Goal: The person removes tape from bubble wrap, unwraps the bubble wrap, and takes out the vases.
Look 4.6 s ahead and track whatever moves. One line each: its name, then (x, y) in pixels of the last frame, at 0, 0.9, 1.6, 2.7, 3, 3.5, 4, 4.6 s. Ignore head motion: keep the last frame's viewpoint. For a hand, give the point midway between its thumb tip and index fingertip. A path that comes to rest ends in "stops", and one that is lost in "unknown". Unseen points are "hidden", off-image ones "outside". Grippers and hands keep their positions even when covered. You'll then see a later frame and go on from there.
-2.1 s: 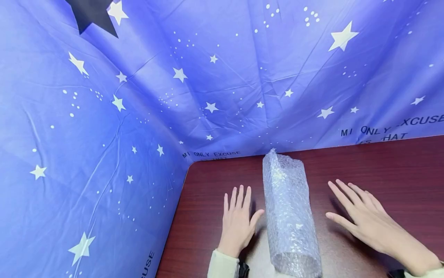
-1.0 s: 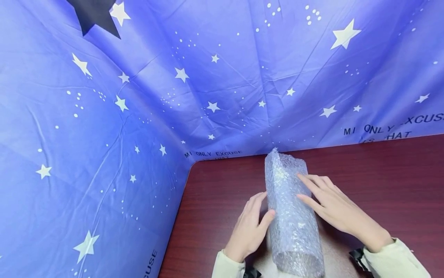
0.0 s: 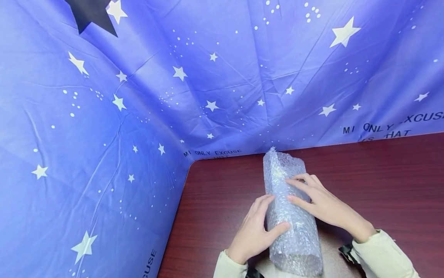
left hand: (288, 208) (288, 209) (286, 208) (288, 207) (291, 202) (290, 198) (283, 195) (281, 195)

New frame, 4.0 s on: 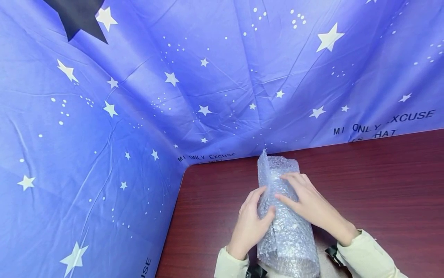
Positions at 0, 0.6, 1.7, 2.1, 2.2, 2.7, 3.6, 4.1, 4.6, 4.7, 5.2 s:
bubble wrap sheet: (285, 216) (286, 217) (287, 218) (288, 218) (289, 218) (290, 218) (292, 220) (293, 221) stops
left hand: (276, 197) (274, 197) (268, 197) (265, 198) (264, 198) (261, 197) (255, 199) (251, 203) (246, 203) (246, 204) (242, 207)
right hand: (284, 186) (284, 190) (292, 193) (293, 193) (294, 194) (299, 194) (313, 196) (319, 196) (330, 195) (331, 196) (339, 194)

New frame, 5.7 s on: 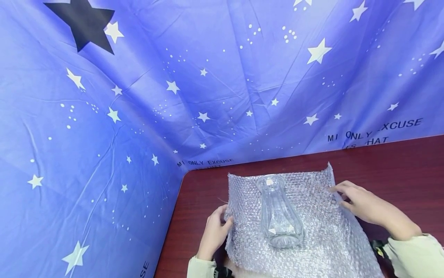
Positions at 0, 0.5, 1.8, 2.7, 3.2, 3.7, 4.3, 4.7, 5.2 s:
left hand: (237, 212) (234, 212) (237, 201) (255, 198) (260, 201) (268, 204) stops
right hand: (341, 199) (347, 197) (333, 192) (307, 193) (295, 195) (291, 197) stops

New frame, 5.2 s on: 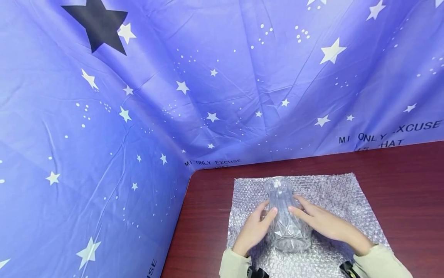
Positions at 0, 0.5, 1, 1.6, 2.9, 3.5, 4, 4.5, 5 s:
clear glass vase: (287, 215) (285, 209) (278, 206) (265, 202) (238, 204) (226, 203) (214, 206) (207, 208) (207, 211)
left hand: (279, 205) (277, 202) (272, 199) (262, 197) (233, 200) (222, 202) (212, 206) (204, 208) (205, 212)
right hand: (299, 200) (296, 196) (292, 197) (282, 197) (248, 201) (236, 203) (226, 205) (219, 207) (218, 210)

